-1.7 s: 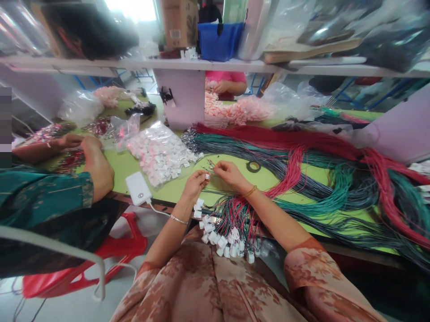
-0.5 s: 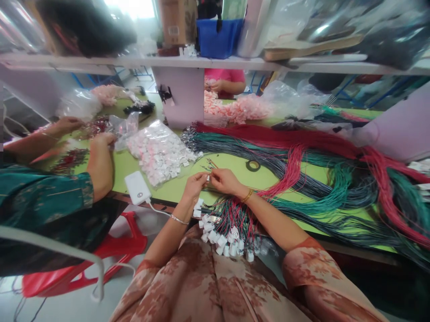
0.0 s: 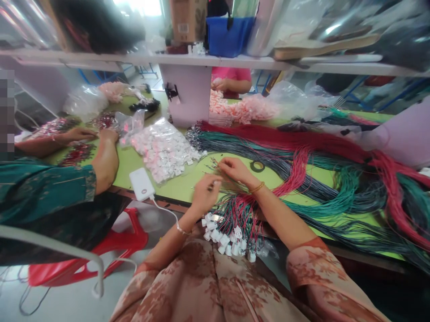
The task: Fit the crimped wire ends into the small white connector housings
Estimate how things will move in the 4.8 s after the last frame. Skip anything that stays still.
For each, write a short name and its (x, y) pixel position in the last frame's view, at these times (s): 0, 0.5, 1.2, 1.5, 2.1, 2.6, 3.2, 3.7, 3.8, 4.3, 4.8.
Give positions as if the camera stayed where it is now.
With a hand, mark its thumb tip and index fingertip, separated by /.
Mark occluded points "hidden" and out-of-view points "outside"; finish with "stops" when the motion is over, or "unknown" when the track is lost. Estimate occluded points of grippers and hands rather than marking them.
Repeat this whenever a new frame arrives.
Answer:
small white connector housing: hidden hidden hidden (189, 158) (202, 166) (204, 169) (198, 177) (204, 173) (205, 173) stops
black crimped wire: hidden hidden (219, 180) (218, 179) (219, 183) (219, 185) (213, 189) (215, 188) stops
left hand: (222, 186)/(224, 184) (209, 177)/(212, 176) (190, 166)/(194, 163) (189, 165)/(193, 159) (201, 164)/(196, 166) (206, 168)/(202, 168) (201, 175)/(197, 176) (204, 171)/(202, 170) (206, 171)/(204, 170) (209, 172)/(206, 171) (210, 174)/(206, 174)

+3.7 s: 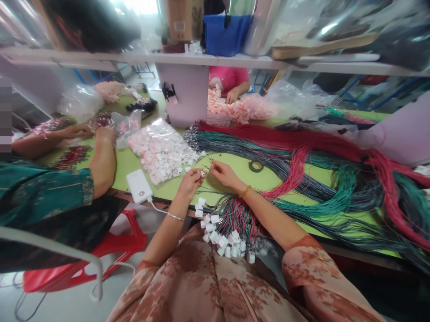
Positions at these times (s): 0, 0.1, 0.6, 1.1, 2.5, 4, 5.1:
small white connector housing: (202, 174) (204, 173) (206, 174) (205, 176) (207, 175) (207, 172) (216, 174)
red crimped wire: hidden hidden hidden hidden (230, 175) (228, 187) hidden
left hand: (203, 172)/(201, 171) (204, 171)/(202, 171) (207, 172)/(204, 171) (209, 175)/(204, 175) (208, 174)/(206, 171) (212, 172)/(207, 171) (219, 178)/(218, 179)
right hand: (212, 171)/(212, 173) (211, 173)/(212, 175) (210, 175)/(212, 177) (213, 174)/(213, 177) (219, 155)/(218, 157) (215, 174)/(216, 177) (246, 168)/(247, 169)

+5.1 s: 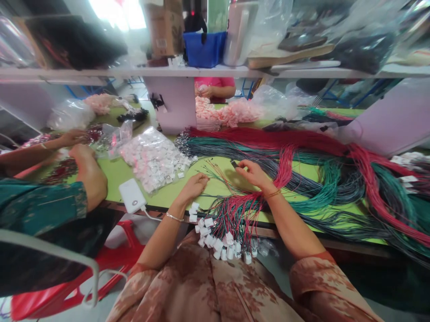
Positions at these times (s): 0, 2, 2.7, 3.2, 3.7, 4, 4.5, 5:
black tape roll: (236, 165) (210, 190) (213, 197) (215, 197) (233, 175) (242, 165) stops
right hand: (236, 170)/(237, 172) (208, 185)/(211, 191) (209, 191)/(210, 192) (210, 187)/(216, 190) (229, 168)/(228, 160) (241, 166)/(242, 161) (202, 192)/(202, 192) (203, 184)/(203, 185)

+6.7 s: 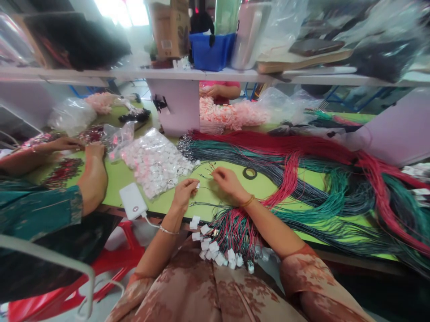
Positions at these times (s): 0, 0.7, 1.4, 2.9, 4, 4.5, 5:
green crimped wire: (224, 191) (222, 191) (220, 193) (218, 198) (218, 198) (218, 201) hidden
left hand: (200, 183)/(199, 183) (199, 185)/(199, 184) (200, 179)/(196, 177) (202, 183)/(200, 183) (206, 179)/(204, 179) (207, 181)/(206, 182) (248, 255)/(248, 246)

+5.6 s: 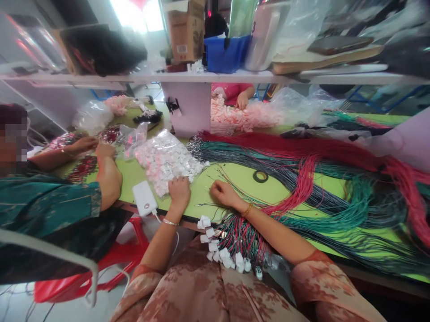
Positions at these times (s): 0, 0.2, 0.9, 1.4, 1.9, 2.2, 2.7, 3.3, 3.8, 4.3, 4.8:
small white connector housing: hidden hidden (209, 181) (211, 184) (208, 188) (205, 190) (211, 184) (213, 186) (210, 186) (210, 185) (214, 183)
black crimped wire: hidden (226, 197) (227, 196) (226, 198) (224, 200) (219, 205) (222, 201) stops
green crimped wire: hidden hidden hidden hidden hidden (224, 191) (230, 197) (228, 201) stops
left hand: (187, 182)/(188, 182) (188, 183)/(190, 180) (209, 183)/(207, 180) (212, 187)/(210, 182) (210, 191)/(208, 186) (208, 187)/(205, 187) (211, 184)/(209, 182) (215, 184)/(212, 183) (212, 185)/(209, 185) (212, 184)/(210, 183) (214, 180)/(213, 180)
right hand: (213, 190)/(213, 192) (215, 187)/(215, 188) (217, 184)/(219, 188) (216, 185)/(218, 189) (214, 184)/(214, 188) (212, 177)/(212, 178) (219, 185)/(219, 187) (218, 188)/(217, 190) (223, 177)/(223, 180) (227, 175)/(227, 176) (222, 184)/(225, 188)

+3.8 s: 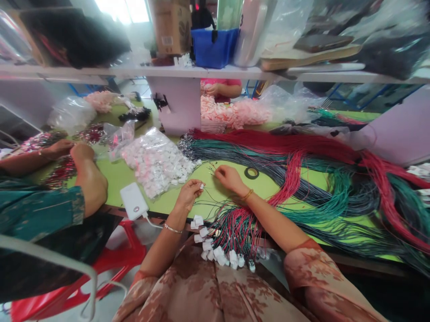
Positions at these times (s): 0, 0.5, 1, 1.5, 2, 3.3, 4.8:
small white connector housing: (202, 186) (202, 185) (206, 182) (206, 183) (204, 180) (231, 245) (231, 245)
red crimped wire: (229, 187) (229, 187) (226, 193) (225, 195) (225, 194) hidden hidden
left hand: (203, 185)/(201, 185) (204, 183)/(201, 183) (206, 180)/(205, 180) (207, 181)/(207, 180) (204, 179)/(205, 177) (202, 193)/(206, 195) (202, 176)/(200, 182)
right hand: (215, 176)/(215, 179) (219, 173)/(218, 175) (214, 184)/(217, 187) (211, 183)/(214, 188) (214, 182)/(216, 186) (202, 198)/(201, 198) (205, 184)/(207, 188)

